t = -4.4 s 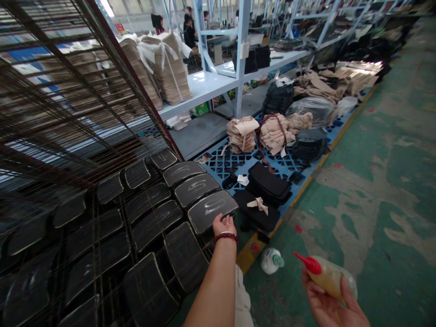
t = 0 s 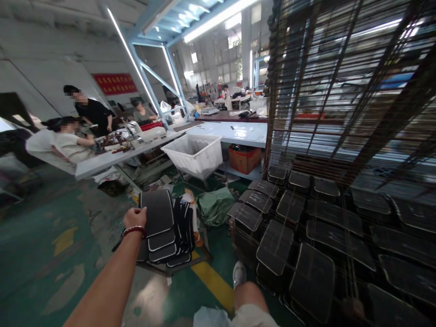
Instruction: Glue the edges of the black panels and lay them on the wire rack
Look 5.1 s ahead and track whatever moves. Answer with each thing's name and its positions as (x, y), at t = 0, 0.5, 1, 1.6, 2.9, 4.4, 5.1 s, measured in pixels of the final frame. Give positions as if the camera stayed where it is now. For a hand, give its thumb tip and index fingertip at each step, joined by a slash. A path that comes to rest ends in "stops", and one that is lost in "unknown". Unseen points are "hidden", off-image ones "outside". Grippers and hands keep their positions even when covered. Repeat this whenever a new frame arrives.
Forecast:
black rounded panel: (157, 212) (233, 240) outside hidden hidden hidden outside
left hand: (146, 206)/(143, 206) (214, 224)/(218, 223) outside outside outside outside outside

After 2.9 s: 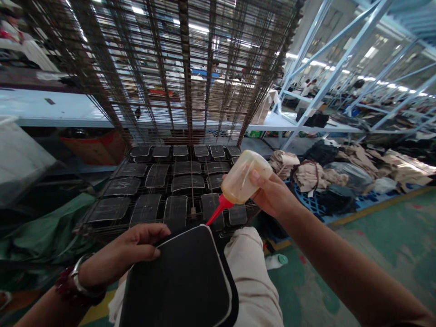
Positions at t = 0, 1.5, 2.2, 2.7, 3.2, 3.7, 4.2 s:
glue bottle with red nozzle: (243, 179) (261, 202) (268, 193) (261, 198) (251, 218) (246, 244) (248, 227)
black rounded panel: (180, 282) (180, 271) (181, 246) (180, 251) (176, 259) (173, 252) (168, 239)
left hand: (164, 255)/(171, 251) (165, 244)/(172, 236) (169, 231)/(168, 220) (173, 231)/(170, 219) (170, 230)/(169, 219) (163, 226)/(161, 217) (148, 232)/(156, 220)
right hand: (252, 172)/(240, 167) (274, 196)/(253, 189) (277, 189)/(271, 183) (269, 192)/(264, 188) (260, 215)/(251, 199) (257, 249)/(241, 221) (256, 227)/(249, 211)

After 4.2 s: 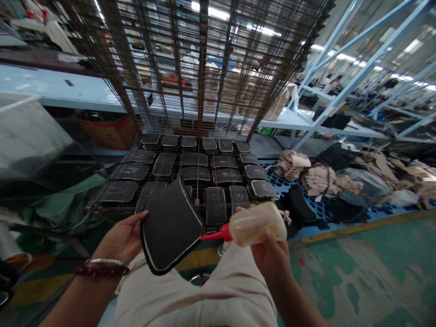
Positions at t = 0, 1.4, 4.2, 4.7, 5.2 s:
glue bottle with red nozzle: (254, 225) (251, 220) (265, 200) (278, 191) (275, 195)
left hand: (152, 217)/(161, 207) (152, 229)/(156, 220) unknown
right hand: (263, 227)/(257, 209) (257, 225)/(257, 202) (277, 196)/(261, 193) (291, 191)/(280, 183) (287, 191)/(279, 186)

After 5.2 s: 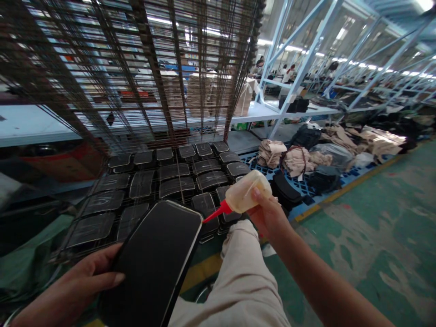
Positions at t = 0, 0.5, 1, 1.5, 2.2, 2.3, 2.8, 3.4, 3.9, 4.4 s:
glue bottle with red nozzle: (245, 193) (243, 202) (238, 221) (234, 242) (215, 246) (222, 215) (207, 211) (220, 198) (237, 197) (278, 195)
black rounded panel: hidden (158, 266) (159, 272) (151, 269) (156, 251) (166, 248) (182, 255) (178, 256) (170, 246) (174, 229)
right hand: (254, 188)/(248, 183) (251, 196)/(245, 190) (247, 219)/(242, 206) (243, 248)/(231, 220) (227, 232)/(220, 226) (227, 209)/(222, 206) (212, 211)/(209, 202) (224, 199)/(224, 184) (243, 189)/(235, 190) (284, 193)/(278, 188)

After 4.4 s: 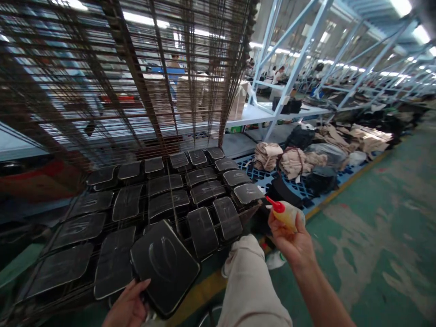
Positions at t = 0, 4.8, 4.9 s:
glue bottle with red nozzle: (287, 215) (274, 209) (282, 222)
left hand: (153, 279)/(150, 265) outside outside/(117, 326)
right hand: (293, 213)/(285, 207) (289, 204)/(276, 193) (305, 220)/(280, 198)

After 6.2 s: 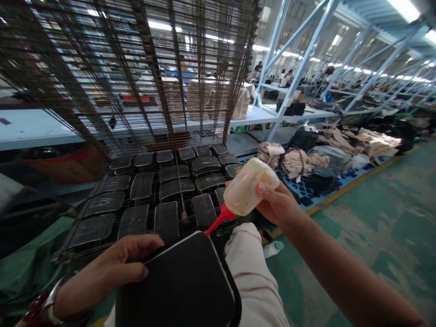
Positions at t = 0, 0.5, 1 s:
glue bottle with red nozzle: (249, 188) (250, 197) (257, 195)
black rounded panel: (178, 287) (169, 278) (162, 264)
left hand: (150, 276)/(168, 267) (143, 262)/(161, 248) (141, 248)/(148, 230)
right hand: (258, 185)/(248, 182) (263, 194)/(247, 186) (269, 193)/(253, 180)

